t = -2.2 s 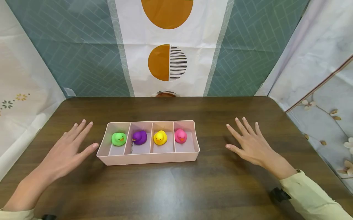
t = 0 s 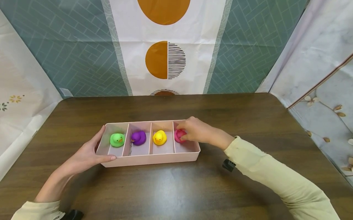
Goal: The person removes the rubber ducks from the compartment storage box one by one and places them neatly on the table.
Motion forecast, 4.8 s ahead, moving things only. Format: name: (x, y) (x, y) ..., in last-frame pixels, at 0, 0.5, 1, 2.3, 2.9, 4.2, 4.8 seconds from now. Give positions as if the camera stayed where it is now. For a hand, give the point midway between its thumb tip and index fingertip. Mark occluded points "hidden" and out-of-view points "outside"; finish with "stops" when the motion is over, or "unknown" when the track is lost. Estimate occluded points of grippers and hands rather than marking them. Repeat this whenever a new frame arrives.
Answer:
pink rubber duck: (180, 136) (180, 136) (180, 136) (189, 122) (200, 116) (202, 123) (201, 123)
right hand: (176, 137) (176, 139) (175, 137) (187, 119) (197, 114) (200, 118) (196, 118)

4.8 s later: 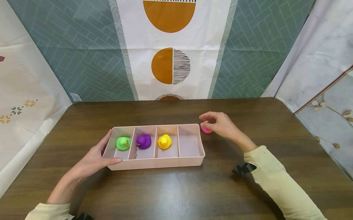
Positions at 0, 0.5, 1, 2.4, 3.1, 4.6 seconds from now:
yellow rubber duck: (164, 142) (164, 142) (164, 142) (163, 142) (163, 141) (170, 135)
right hand: (200, 121) (190, 124) (178, 126) (158, 141) (158, 142) (167, 132)

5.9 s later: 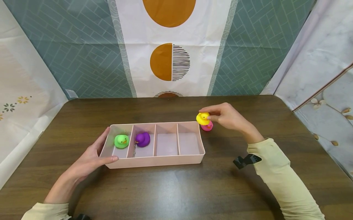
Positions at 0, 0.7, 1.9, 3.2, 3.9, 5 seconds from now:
yellow rubber duck: (203, 119) (218, 118) (220, 124) hidden (220, 123) (220, 123)
right hand: (203, 116) (218, 115) (220, 121) (198, 121) (180, 124) (143, 130)

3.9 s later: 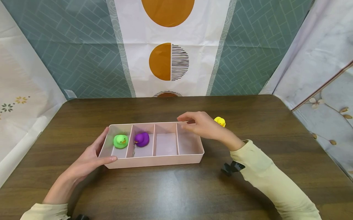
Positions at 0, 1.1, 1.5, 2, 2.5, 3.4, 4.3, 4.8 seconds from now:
purple rubber duck: (142, 139) (142, 139) (142, 139) (139, 139) (137, 139) (142, 134) (154, 133) (165, 132)
right hand: (179, 123) (142, 130) (137, 136) (134, 141) (134, 141) (135, 133) (148, 131) (161, 128)

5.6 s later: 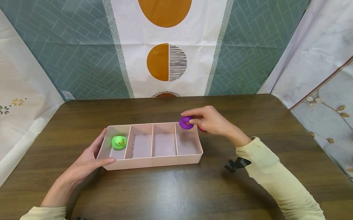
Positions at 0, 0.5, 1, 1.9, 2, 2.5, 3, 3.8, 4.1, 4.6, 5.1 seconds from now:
purple rubber duck: (186, 123) (200, 117) (212, 114) (226, 115) (227, 116) (230, 121) (230, 122) hidden hidden (230, 122) (230, 122)
right hand: (185, 119) (198, 113) (211, 110) (226, 111) (227, 112) (230, 118) (229, 119) (207, 112) (193, 111) (173, 112) (148, 118)

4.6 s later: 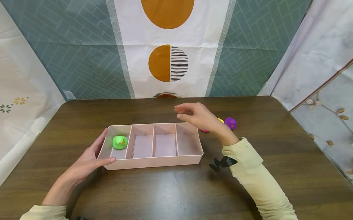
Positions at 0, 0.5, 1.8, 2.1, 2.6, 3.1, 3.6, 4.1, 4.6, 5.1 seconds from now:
green rubber duck: (120, 142) (120, 142) (120, 142) (119, 144) (118, 145) (117, 146) (117, 140) (124, 136) (138, 132) (155, 128)
right hand: (174, 113) (149, 118) (110, 137) (111, 140) (115, 144) (111, 146) (109, 139) (117, 135) (132, 133) (150, 129)

